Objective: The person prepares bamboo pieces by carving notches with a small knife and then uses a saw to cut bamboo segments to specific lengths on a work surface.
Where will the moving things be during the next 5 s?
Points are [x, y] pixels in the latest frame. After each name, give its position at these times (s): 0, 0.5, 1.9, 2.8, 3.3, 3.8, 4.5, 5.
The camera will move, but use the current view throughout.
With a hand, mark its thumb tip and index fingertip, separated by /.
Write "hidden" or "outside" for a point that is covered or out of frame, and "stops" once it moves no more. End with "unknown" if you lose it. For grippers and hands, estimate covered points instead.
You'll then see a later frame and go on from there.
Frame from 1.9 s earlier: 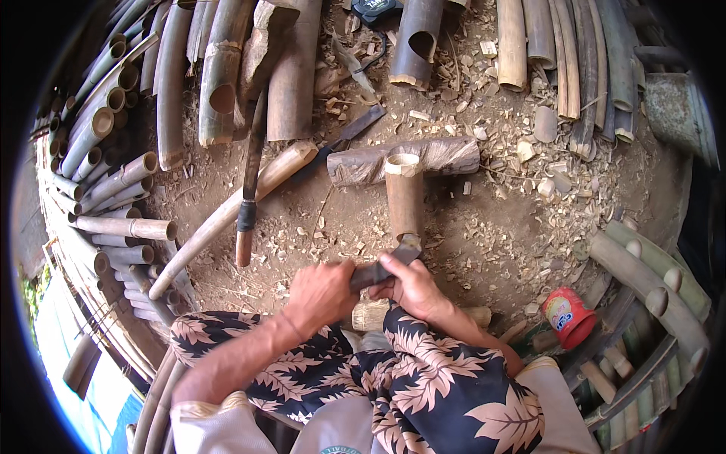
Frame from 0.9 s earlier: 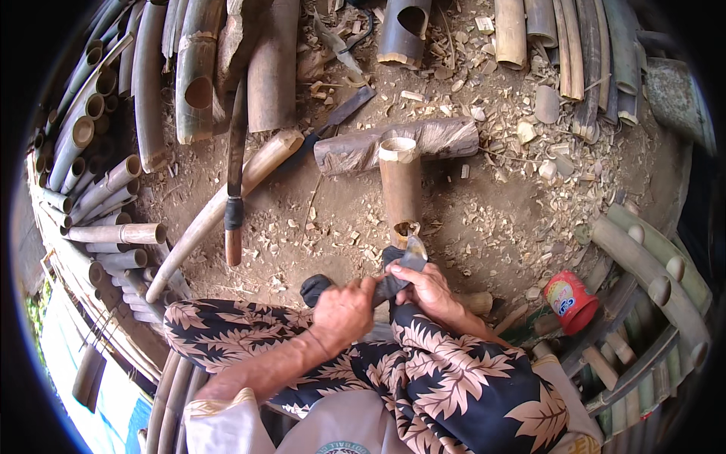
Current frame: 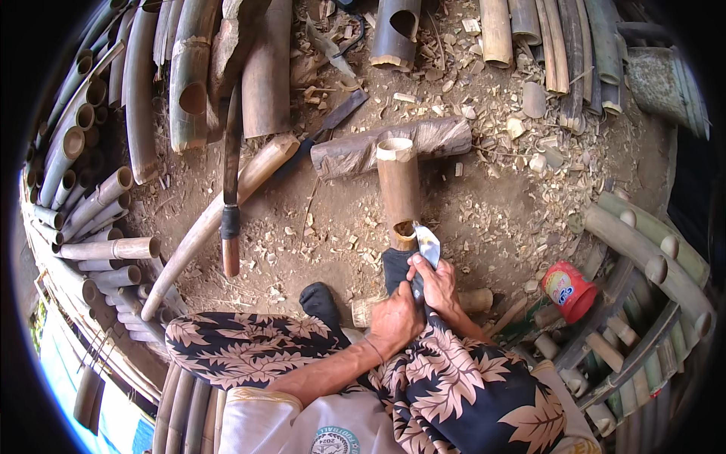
carving knife with dark handle: [420, 278] [396, 285] [382, 260] [460, 276] [453, 235] [444, 247] [442, 260] [429, 273]
left hand: [406, 306]/[399, 293] [380, 305]/[375, 292] [375, 271]/[360, 267] [461, 270]/[443, 265] [421, 230]/[435, 232] [431, 236]/[442, 249] [427, 249]/[444, 253] [422, 248]/[432, 261]
right hand: [413, 257]/[405, 264] [402, 264]/[395, 271] [404, 246]/[390, 243] [450, 277]/[449, 254] [442, 253]/[441, 245] [451, 255]/[448, 249] [448, 267]/[448, 255] [434, 285]/[432, 259]

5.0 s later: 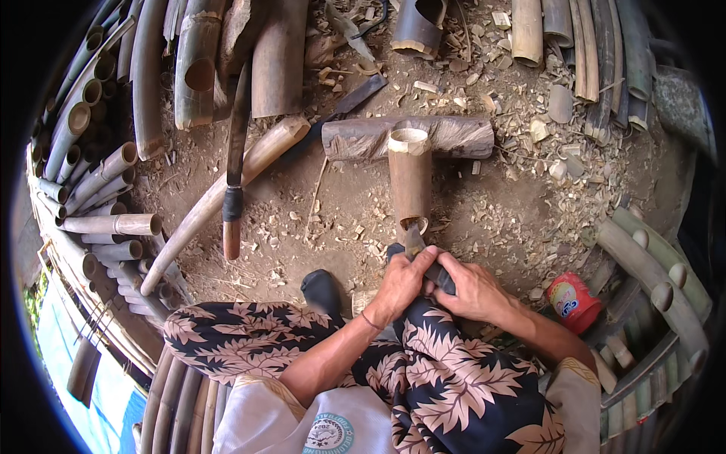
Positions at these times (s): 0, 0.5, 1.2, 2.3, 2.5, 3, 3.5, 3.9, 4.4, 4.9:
carving knife with dark handle: [436, 272] [415, 278] [424, 271] [452, 268] [433, 273] [454, 257] [476, 203] [446, 245] [364, 274] [419, 241]
left hand: [431, 246]/[440, 260] [415, 248]/[420, 260] [419, 246]/[414, 272] [437, 243]/[460, 241] [425, 247]/[437, 264] [443, 236]/[448, 256] [409, 221]/[435, 227] [443, 308]/[437, 265] [363, 294]/[352, 277] [393, 239]/[381, 239]
right hand: [439, 285]/[440, 258] [411, 287]/[415, 260] [415, 285]/[416, 264] [455, 279]/[459, 262] [431, 287]/[435, 265] [453, 267]/[451, 244] [434, 238]/[437, 231] [441, 249]/[446, 255] [379, 247]/[376, 271] [436, 230]/[419, 227]

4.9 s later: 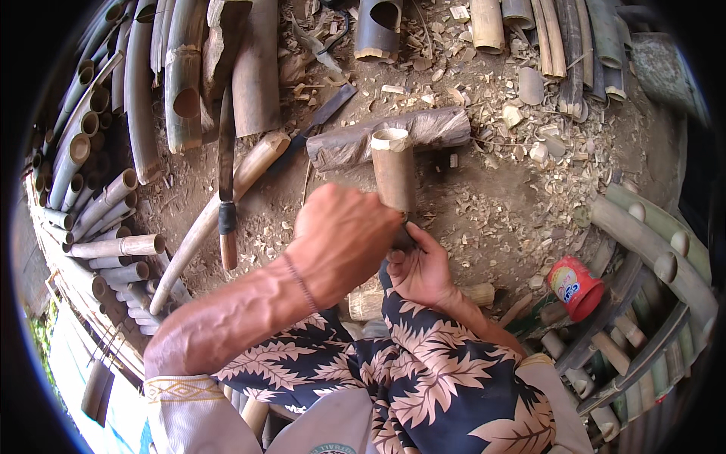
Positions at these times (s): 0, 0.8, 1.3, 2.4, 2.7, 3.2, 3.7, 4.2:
carving knife with dark handle: [397, 236] [392, 284] [359, 271] [411, 276] [377, 274] [348, 191] [356, 257] [497, 256]
left hand: [369, 236]/[358, 237] [386, 304]/[381, 289] [328, 281]/[332, 268] [407, 304]/[397, 284] [378, 295]/[369, 284] [383, 218]/[370, 220] [339, 268]/[336, 261] [379, 269]/[353, 229]
right hand: [416, 224]/[398, 223] [397, 261]/[393, 267] [376, 258]/[360, 260] [405, 251]/[401, 263] [375, 257]/[374, 269] [420, 218]/[400, 216] [383, 250]/[371, 255] [508, 225]/[504, 233]

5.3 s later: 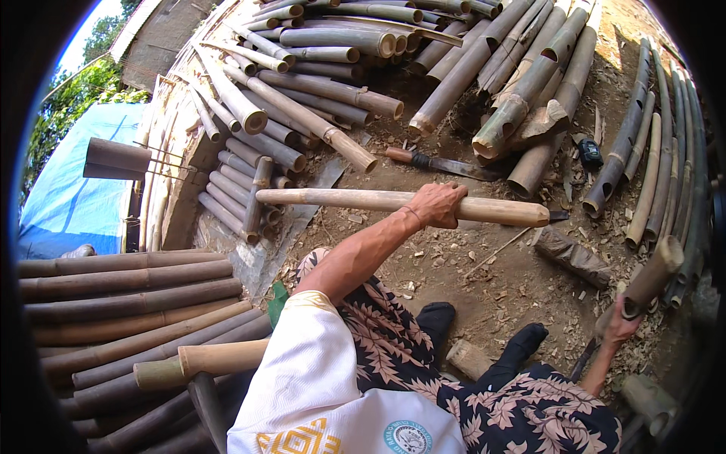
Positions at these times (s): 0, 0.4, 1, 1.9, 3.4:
carving knife with dark handle: [582, 361] [582, 361] [582, 361] [582, 361] [563, 341]
short bamboo tube with round notch: [643, 288] [615, 293] [618, 274] [563, 282] [552, 287]
long pale bamboo pole with tapered end: [399, 202] [453, 230] [470, 263] [451, 209] [451, 209]
left hand: [452, 217]/[460, 197] [491, 253]/[502, 231] [503, 289]/[518, 269] [517, 240]/[514, 219] [564, 326]/[553, 344]
right hand: [622, 297]/[635, 296] [600, 306]/[606, 294] [585, 317]/[626, 290] [546, 293]/[556, 280] [558, 347]/[561, 339]

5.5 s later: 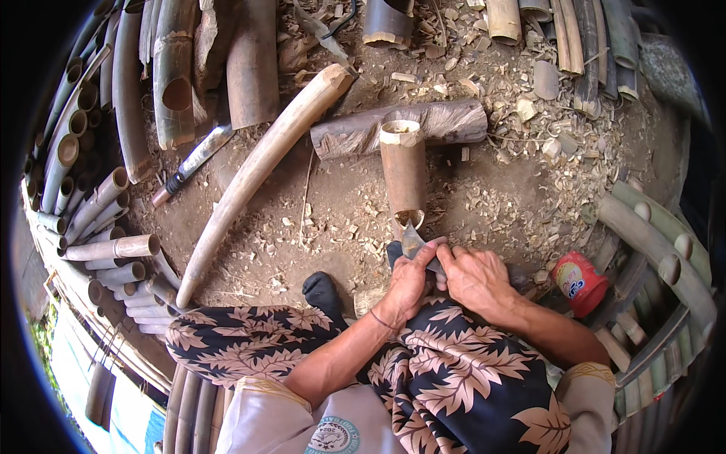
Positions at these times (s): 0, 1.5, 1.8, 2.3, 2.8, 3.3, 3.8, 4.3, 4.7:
carving knife with dark handle: [436, 262] [457, 262] [438, 267] [421, 269] [470, 201] [444, 237] [448, 253] [363, 271] [383, 237]
left hand: [431, 243]/[445, 241] [443, 235]/[467, 233] [429, 240]/[446, 243] [420, 238]/[413, 261] [413, 206]/[439, 205] [429, 221]/[449, 234] [444, 281]/[445, 257] [361, 295]/[350, 273] [356, 250]/[350, 237]
right hand: [444, 274]/[447, 250] [467, 271]/[464, 246] [442, 280]/[445, 255] [417, 278]/[421, 247] [440, 233]/[440, 225] [451, 249]/[450, 237] [437, 250]/[448, 246] [371, 245]/[364, 262] [418, 221]/[395, 222]

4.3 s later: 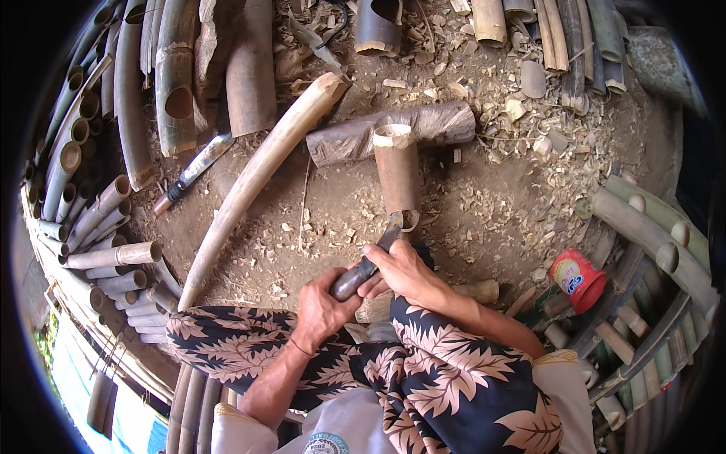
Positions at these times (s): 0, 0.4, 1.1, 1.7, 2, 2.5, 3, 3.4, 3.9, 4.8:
carving knife with dark handle: [361, 271] [374, 239] [364, 272] [366, 267] [380, 277] [371, 268] [413, 276] [368, 242] [405, 167] [414, 265]
left hand: [360, 296]/[349, 276] [353, 250]/[347, 238] [341, 290]/[351, 264] [339, 282]/[345, 264] [360, 296]/[364, 275] [344, 282]/[350, 265] [409, 303]/[397, 283] [345, 248]/[339, 242] [427, 208]/[418, 203] [418, 295]/[408, 270]
right hand: [368, 247]/[362, 264] [413, 222]/[390, 223] [391, 255]/[376, 256] [385, 258]/[369, 254] [397, 260]/[389, 257] [392, 254]/[377, 251] [409, 261]/[407, 267] [392, 232]/[375, 226] [444, 213]/[422, 205] [408, 250]/[415, 247]

